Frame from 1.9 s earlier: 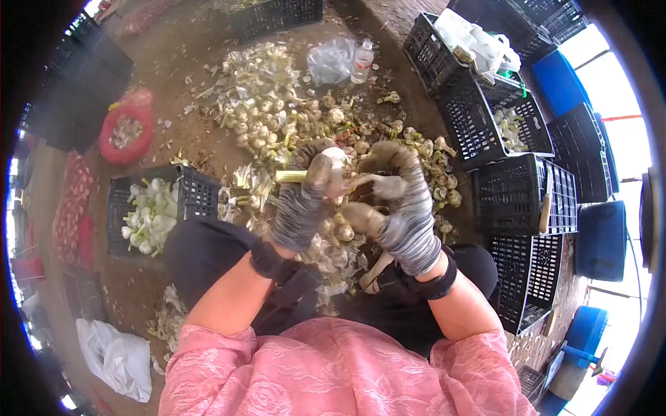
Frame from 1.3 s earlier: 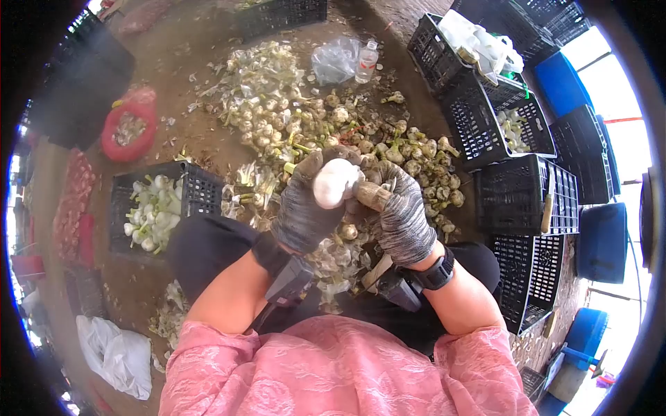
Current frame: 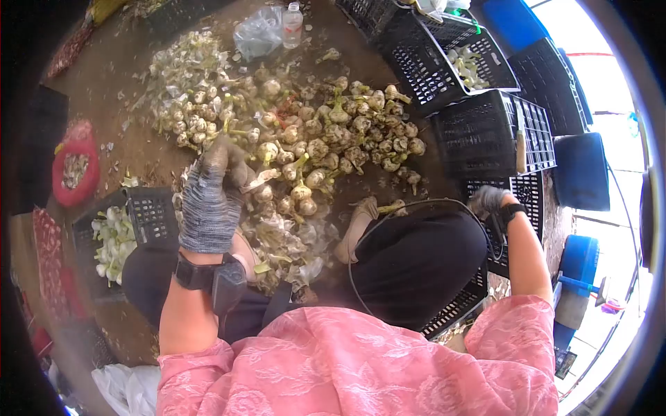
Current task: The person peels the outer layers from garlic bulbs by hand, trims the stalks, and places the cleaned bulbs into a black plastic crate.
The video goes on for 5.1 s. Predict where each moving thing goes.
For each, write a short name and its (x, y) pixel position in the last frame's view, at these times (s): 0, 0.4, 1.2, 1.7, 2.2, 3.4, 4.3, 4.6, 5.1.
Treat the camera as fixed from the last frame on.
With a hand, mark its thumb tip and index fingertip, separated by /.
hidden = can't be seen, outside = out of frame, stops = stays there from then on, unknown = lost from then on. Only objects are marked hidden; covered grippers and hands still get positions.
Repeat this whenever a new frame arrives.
garlic bulb with stalk: hidden hidden (231, 170) (232, 208) (235, 197) (199, 178) (244, 193) (232, 206) (254, 204)
left hand: (219, 145)/(234, 151) (233, 134)/(244, 134) (262, 192)/(241, 138) (261, 253)/(235, 170) (212, 204)/(249, 169) (208, 201)/(220, 160) (261, 232)/(232, 150) (209, 208)/(250, 187) (251, 241)/(272, 187)
right hand: (471, 208)/(472, 202) (342, 113)/(345, 102) (258, 128)/(254, 108) (244, 203)/(248, 172) (272, 180)/(264, 160) (332, 128)/(322, 110) (288, 160)/(291, 151) (297, 148)/(288, 128) (294, 153)/(289, 144)

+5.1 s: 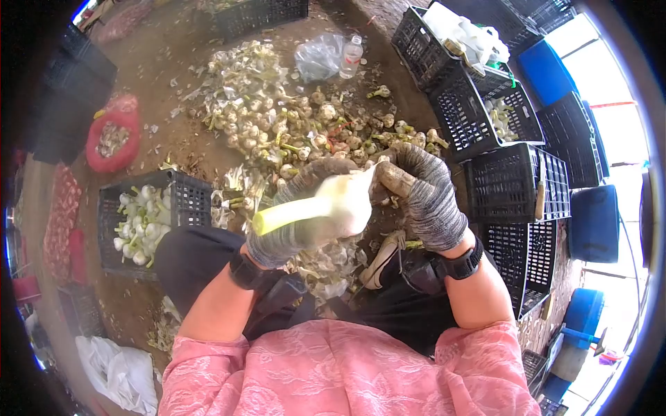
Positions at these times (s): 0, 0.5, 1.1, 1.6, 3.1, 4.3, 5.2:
garlic bulb with stalk: (340, 205) (343, 189) (333, 183) (329, 185) (362, 212) (380, 179) (385, 180)
left hand: (336, 233)/(354, 195) (331, 216)/(335, 164) (314, 194)/(336, 161) (311, 173)/(336, 153) (372, 215)/(380, 205) (370, 195)/(364, 163) (371, 194)/(366, 164)
right hand: (384, 170)/(376, 162) (382, 181)/(374, 169) (362, 193)/(365, 174) (378, 176)/(361, 161) (362, 152)/(351, 174) (428, 131)/(402, 141) (426, 135)/(402, 145)

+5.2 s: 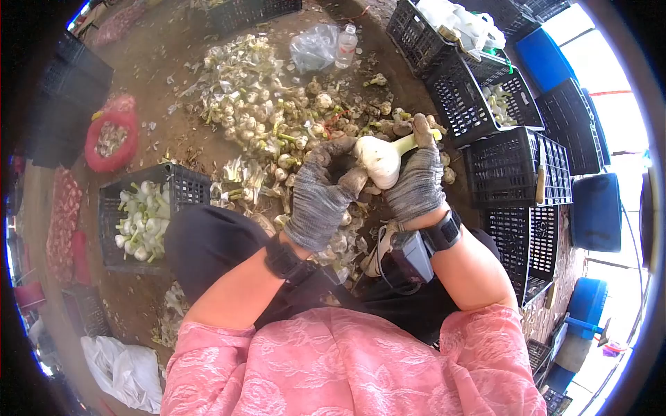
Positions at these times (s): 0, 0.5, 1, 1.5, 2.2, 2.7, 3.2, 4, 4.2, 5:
garlic bulb with stalk: (379, 159) (369, 155) (503, 186) hidden hidden hidden hidden hidden hidden hidden
garlic bulb with stalk: hidden hidden hidden hidden (381, 180) (335, 183) (314, 178) (318, 177) (310, 176) (310, 150)
left hand: (364, 172)/(358, 145) (338, 133)/(346, 131) (323, 149)/(331, 143) (341, 159)/(345, 162) (380, 208)/(367, 152) (365, 215)/(333, 149) (302, 182)/(328, 151) (328, 202)/(304, 143) (262, 162)/(322, 142) (315, 173)/(300, 129)
right hand: (418, 114)/(395, 125) (417, 110)/(390, 119) (504, 159)/(505, 167) (454, 194)/(457, 188) (423, 169)/(411, 160) (348, 175)/(355, 137) (358, 161)/(350, 145) (349, 169)/(344, 150) (352, 165)/(341, 145) (359, 152)/(346, 135)

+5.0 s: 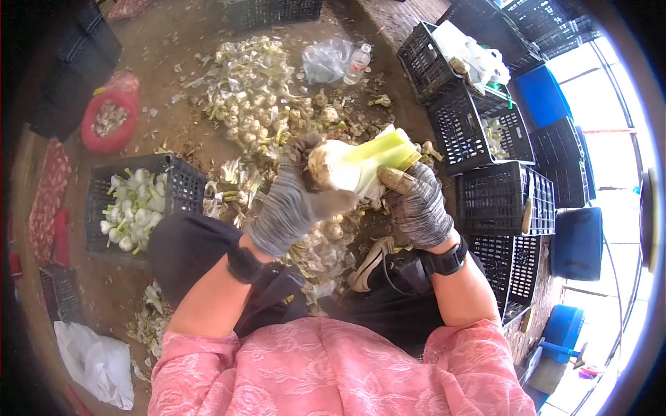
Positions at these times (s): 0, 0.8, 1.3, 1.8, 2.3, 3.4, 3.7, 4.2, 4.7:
garlic bulb with stalk: (338, 165) (332, 174) (321, 181) (339, 175) (358, 223) (309, 174) (331, 199) (308, 166) (366, 208)
left hand: (344, 188)/(330, 143) (319, 189)/(329, 153) (292, 209)/(327, 157) (347, 211)/(329, 139) (361, 193)/(384, 185) (298, 141)/(318, 141) (332, 187)/(336, 168) (287, 134)/(321, 139) (378, 239)/(378, 206)
right hand: (383, 173)/(372, 156) (400, 184)/(384, 161) (429, 167)/(408, 148) (377, 190)/(382, 170) (404, 167)/(401, 152) (366, 235)/(365, 204) (367, 203)/(369, 177) (343, 279)/(338, 259) (361, 178)/(349, 158)

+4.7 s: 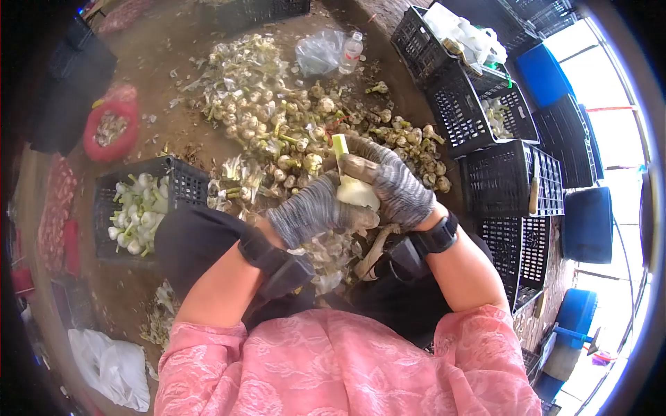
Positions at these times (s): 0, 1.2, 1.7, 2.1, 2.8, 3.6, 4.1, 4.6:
garlic bulb with stalk: (357, 191) (369, 163) (368, 167) (382, 153) (371, 164) (372, 162) (392, 146) (486, 232)
left hand: (371, 223)/(371, 190) (373, 182)/(354, 145) (365, 172)/(352, 144) (344, 155)/(351, 143) (368, 179)/(359, 152) (361, 169)/(357, 148) (361, 185)/(362, 175) (332, 227)/(326, 217)
right hand: (347, 161)/(338, 143) (387, 130)/(371, 136) (392, 130)/(373, 138) (408, 120)/(377, 127) (393, 135)/(361, 140) (392, 132)/(362, 137) (418, 117)/(388, 120) (486, 225)/(485, 223)

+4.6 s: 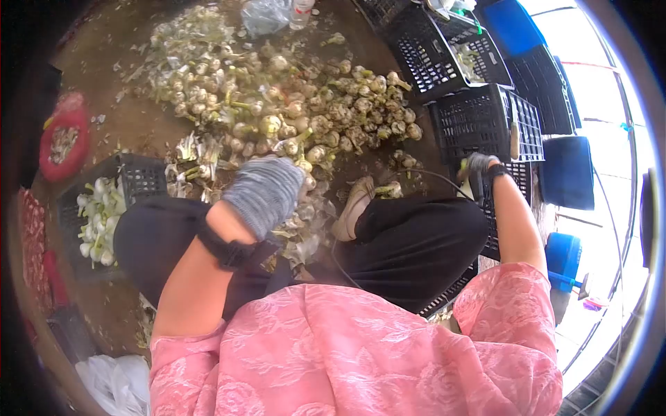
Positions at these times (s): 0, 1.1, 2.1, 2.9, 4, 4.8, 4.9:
garlic bulb with stalk: hidden (388, 132) (271, 130) (281, 129) (260, 105) (266, 139) (260, 133)
left hand: (297, 194)/(289, 183) (330, 163)/(317, 133) (302, 172)/(272, 107) (313, 173)/(282, 93) (256, 112)/(247, 84) (237, 176)/(267, 108) (236, 172)/(260, 95)
right hand: (465, 171)/(464, 169) (399, 128)/(391, 128) (291, 113)/(281, 85) (297, 126)/(290, 94) (331, 76)/(307, 69) (387, 50)/(373, 46) (365, 78)/(355, 65)

